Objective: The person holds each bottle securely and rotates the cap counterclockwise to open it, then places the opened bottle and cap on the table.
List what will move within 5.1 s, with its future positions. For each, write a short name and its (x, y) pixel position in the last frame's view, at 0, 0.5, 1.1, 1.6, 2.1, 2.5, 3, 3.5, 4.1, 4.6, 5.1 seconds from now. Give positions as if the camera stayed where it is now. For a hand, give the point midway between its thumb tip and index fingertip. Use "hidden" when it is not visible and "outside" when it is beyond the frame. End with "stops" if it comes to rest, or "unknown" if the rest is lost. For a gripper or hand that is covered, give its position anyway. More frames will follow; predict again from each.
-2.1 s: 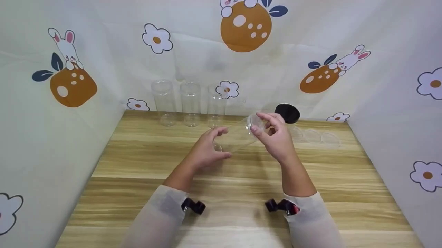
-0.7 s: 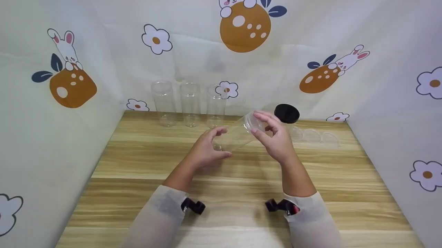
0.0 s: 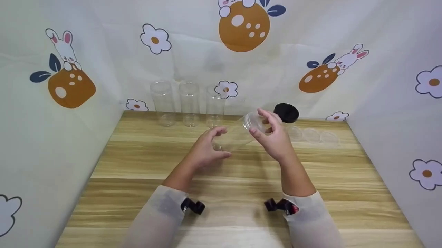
tall clear plastic bottle: (234, 134) (234, 134) (233, 126) (239, 114) (241, 112) (241, 109) stops
clear plastic screw cap: (254, 123) (255, 123) (280, 114) (319, 130) (327, 145) (326, 151) stops
wide clear plastic jar: hidden hidden (279, 129) (279, 129) (279, 129) (279, 129) (279, 129) (279, 129) (279, 130) (274, 130) (255, 135)
black screw cap: (286, 113) (286, 113) (286, 113) (286, 113) (286, 113) (286, 113) (286, 113) (286, 113) (287, 114) (283, 114) (267, 119)
left hand: (226, 143) (226, 144) (225, 137) (234, 126) (234, 123) (233, 120) (231, 119) (230, 122) (231, 129) (231, 131) (232, 137)
right hand: (251, 121) (249, 123) (276, 115) (314, 128) (327, 145) (326, 152) (324, 152) (317, 129) (290, 117) (281, 118) (263, 125)

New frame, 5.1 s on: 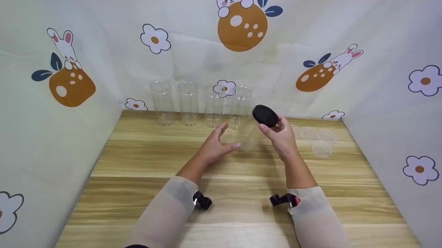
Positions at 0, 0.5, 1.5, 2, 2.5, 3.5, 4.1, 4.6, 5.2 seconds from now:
wide clear plastic jar: (253, 133) (237, 138) (237, 139) stops
black screw cap: (265, 116) (249, 122) (250, 126) (252, 128) (252, 129) stops
left hand: (230, 135) (233, 140) (236, 142) (236, 145) stops
right hand: (262, 123) (247, 129) (249, 127) (246, 131) (248, 132) (251, 131) (251, 127) (250, 131) (253, 127)

